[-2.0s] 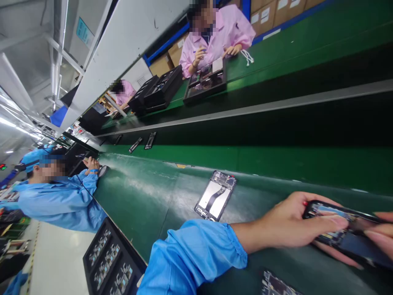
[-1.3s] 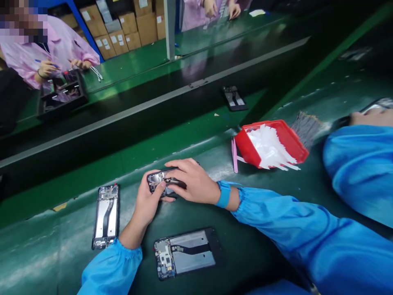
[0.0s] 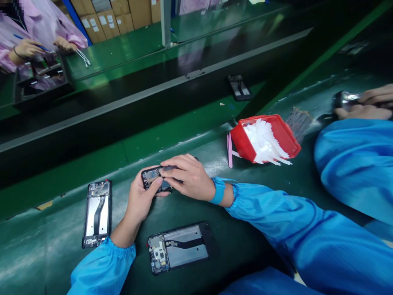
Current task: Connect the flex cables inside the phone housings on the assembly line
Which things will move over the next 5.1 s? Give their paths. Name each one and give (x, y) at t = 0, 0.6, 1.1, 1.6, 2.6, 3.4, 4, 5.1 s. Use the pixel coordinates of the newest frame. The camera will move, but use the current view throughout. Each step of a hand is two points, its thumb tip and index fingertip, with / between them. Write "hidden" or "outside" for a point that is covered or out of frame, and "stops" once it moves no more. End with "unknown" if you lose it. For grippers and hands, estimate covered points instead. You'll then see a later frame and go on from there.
open phone housing with flex cable: (166, 176) (164, 177) (166, 178) (166, 178) (154, 177) (155, 174) (162, 192) (148, 184)
left hand: (163, 178)/(157, 168) (162, 175)/(155, 168) (163, 177)/(157, 169) (164, 179)/(157, 170) (160, 178)/(150, 175) (151, 172)/(146, 164) (161, 178)/(157, 167) (150, 171)/(140, 161)
right hand: (166, 175)/(162, 175) (164, 177)/(161, 175) (165, 177)/(162, 177) (166, 176)/(162, 175) (160, 174)/(168, 165) (162, 170)/(166, 165) (165, 176)/(155, 160) (158, 184)/(152, 177)

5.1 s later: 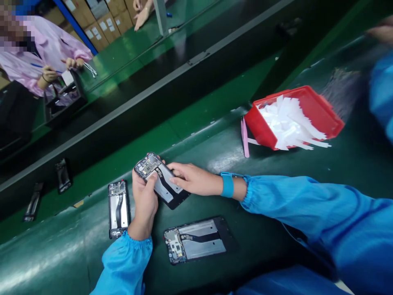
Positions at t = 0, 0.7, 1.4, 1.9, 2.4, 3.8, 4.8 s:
open phone housing with flex cable: (161, 180) (163, 154) (163, 125) stops
open phone housing with flex cable: (63, 175) (63, 175) (65, 185) (140, 184) (163, 166) (154, 153) (154, 154)
left hand: (158, 169)/(148, 161) (146, 159)/(147, 155) (82, 173)/(76, 176) (172, 165)/(167, 162) (175, 179)/(175, 167) (159, 170)/(156, 162) (158, 168)/(155, 161)
right hand: (169, 181)/(162, 174) (170, 163)/(166, 153) (180, 166)/(175, 164) unknown

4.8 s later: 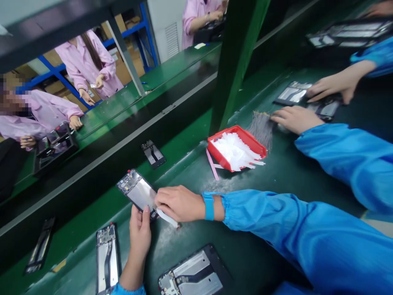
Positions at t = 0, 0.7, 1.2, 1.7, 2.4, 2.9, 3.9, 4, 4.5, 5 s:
open phone housing with flex cable: (139, 193) (135, 213) (156, 210) (154, 213) (153, 208) (153, 207) (144, 201) (144, 200) (148, 199) (150, 203)
left hand: (147, 205)/(145, 198) (141, 214)/(142, 200) (156, 213)/(146, 198) (156, 213)/(149, 204) (155, 213)/(145, 202) (152, 212)/(145, 203) (135, 206)/(128, 202) (136, 208)/(129, 203) (145, 210)/(134, 206) (147, 211)/(137, 207)
right hand: (158, 204)/(161, 207) (155, 221)/(143, 227) (162, 196)/(164, 197) (159, 213)/(157, 212) (156, 209)/(154, 208) (156, 209)/(153, 208) (164, 185)/(156, 175) (164, 186)/(155, 176) (155, 195)/(154, 173) (151, 205)/(153, 181)

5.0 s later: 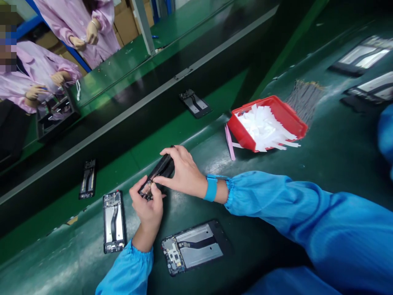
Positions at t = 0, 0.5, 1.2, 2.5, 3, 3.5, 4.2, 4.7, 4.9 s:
open phone housing with flex cable: (158, 175) (156, 178) (160, 195) hidden (152, 131) stops
open phone housing with flex cable: (88, 179) (88, 179) (88, 179) hidden hidden hidden (150, 168) stops
left hand: (153, 183)/(143, 179) (146, 180)/(141, 170) (159, 184)/(152, 176) unknown
right hand: (157, 177)/(161, 154) (164, 172)/(167, 172) (162, 184)/(150, 172) unknown

